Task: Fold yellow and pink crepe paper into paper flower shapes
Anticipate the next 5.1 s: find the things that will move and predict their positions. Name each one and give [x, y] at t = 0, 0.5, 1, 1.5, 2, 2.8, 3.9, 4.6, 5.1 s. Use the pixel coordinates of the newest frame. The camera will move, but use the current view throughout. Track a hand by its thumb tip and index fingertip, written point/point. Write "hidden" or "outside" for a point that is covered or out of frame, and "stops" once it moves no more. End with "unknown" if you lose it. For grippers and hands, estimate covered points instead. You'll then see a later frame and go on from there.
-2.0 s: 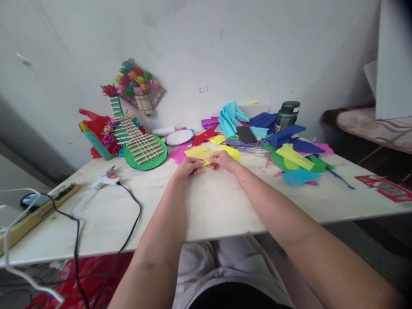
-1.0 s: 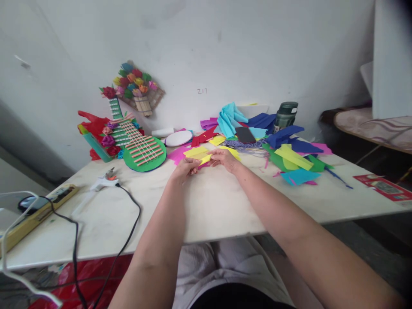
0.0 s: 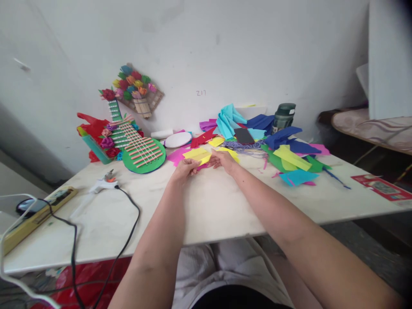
narrow yellow crepe paper piece: [205, 160] [204, 163] [204, 161] [202, 167] [203, 169] [204, 165] stops
left hand: [202, 162]/[197, 168] [204, 163]/[201, 167] [200, 164]/[198, 167] [204, 163]/[202, 168] [208, 165]/[203, 169] [200, 157]/[195, 172] [211, 166]/[203, 167] [210, 166]/[202, 170] [209, 165]/[207, 167]
right hand: [211, 150]/[209, 158] [204, 159]/[210, 163] [208, 157]/[213, 160] [204, 161]/[210, 164] [204, 163]/[211, 165] [208, 159]/[214, 163] [205, 162]/[210, 164] [206, 157]/[211, 163] [208, 157]/[210, 163]

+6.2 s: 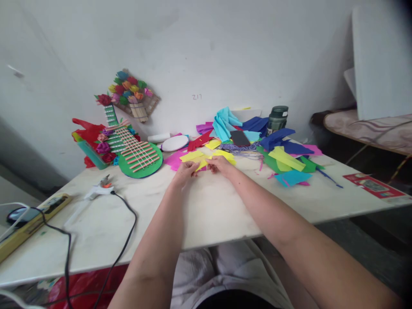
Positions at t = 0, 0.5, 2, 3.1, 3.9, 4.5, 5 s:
narrow yellow crepe paper piece: [202, 165] [216, 161] [216, 160] [224, 158] stops
wide yellow crepe paper sheets: [193, 157] [197, 157] [196, 158] [194, 158] [192, 160] [187, 149] [205, 156]
left hand: [200, 163]/[195, 171] [193, 157]/[190, 169] [187, 161]/[187, 163] [184, 169]/[188, 165] [182, 164]/[182, 162] [182, 160]/[181, 158] [190, 162]/[192, 158]
right hand: [205, 160]/[209, 164] [214, 151]/[216, 153] [218, 155]/[215, 155] [201, 170]/[198, 165] [199, 170]/[194, 167] [202, 158]/[203, 157] [214, 148]/[210, 150]

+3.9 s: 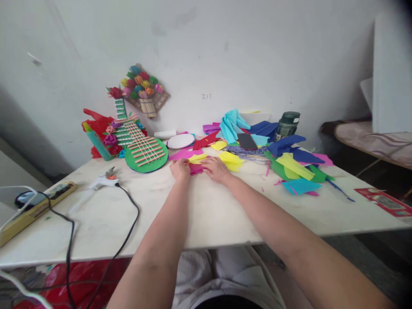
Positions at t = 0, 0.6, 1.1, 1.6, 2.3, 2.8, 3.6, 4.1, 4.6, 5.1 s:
wide yellow crepe paper sheets: [198, 159] [193, 148] [211, 156] [208, 158] [208, 161] [207, 157] [215, 157] [207, 162] stops
left hand: [187, 163]/[187, 160] [188, 158]/[187, 156] [196, 161]/[198, 157] [194, 154]/[190, 149] [196, 156]/[196, 159] [190, 154]/[192, 153] [202, 167]/[201, 166] [200, 165]/[202, 159] [200, 158]/[203, 160] [199, 161]/[201, 158]
right hand: [204, 170]/[199, 167] [208, 158]/[209, 157] [221, 148]/[216, 150] [214, 156]/[215, 154] [213, 160]/[212, 157] [217, 155]/[217, 152] [226, 145]/[225, 145] [211, 157]/[212, 156] stops

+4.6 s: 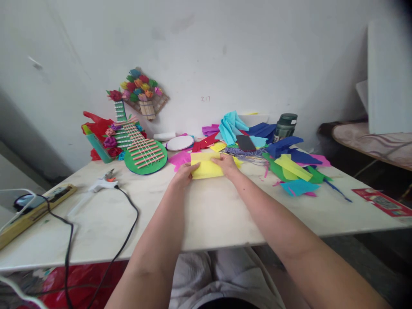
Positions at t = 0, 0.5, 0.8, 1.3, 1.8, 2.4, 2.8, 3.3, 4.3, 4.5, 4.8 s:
left hand: [199, 160]/[202, 162] [199, 162]/[200, 160] [198, 161]/[199, 158] [200, 163]/[201, 159] [197, 164]/[198, 160] [188, 156]/[195, 158] [198, 163]/[197, 163] [204, 166]/[201, 167] [197, 160]/[194, 163] [199, 158]/[195, 162] unknown

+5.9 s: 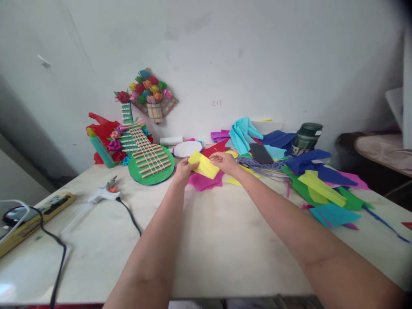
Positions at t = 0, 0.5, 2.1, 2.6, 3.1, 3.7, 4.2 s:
wide yellow crepe paper sheets: [204, 166] [202, 168] [194, 151] stops
left hand: [201, 163]/[197, 159] [196, 163]/[192, 164] [185, 164]/[184, 163] [186, 164]/[184, 163] [185, 163]/[184, 163] [188, 164]/[189, 163] [211, 177]/[205, 171]
right hand: [211, 162]/[209, 159] [208, 165]/[205, 166] unknown

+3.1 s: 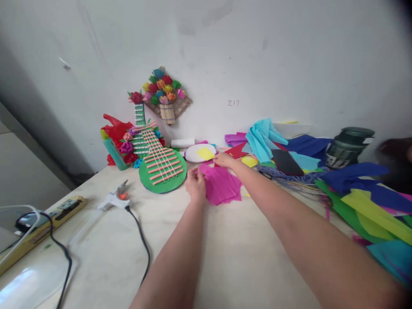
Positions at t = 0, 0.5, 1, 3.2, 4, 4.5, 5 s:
pink crepe paper sheet: [221, 185] [221, 185] [221, 185] [217, 186] [225, 191] [229, 190] [233, 195]
left hand: [199, 170]/[198, 169] [202, 172]/[202, 170] [228, 189]/[220, 179] [204, 186]/[202, 177] [214, 182]/[212, 184] [220, 183]/[216, 184] [223, 185]/[219, 191]

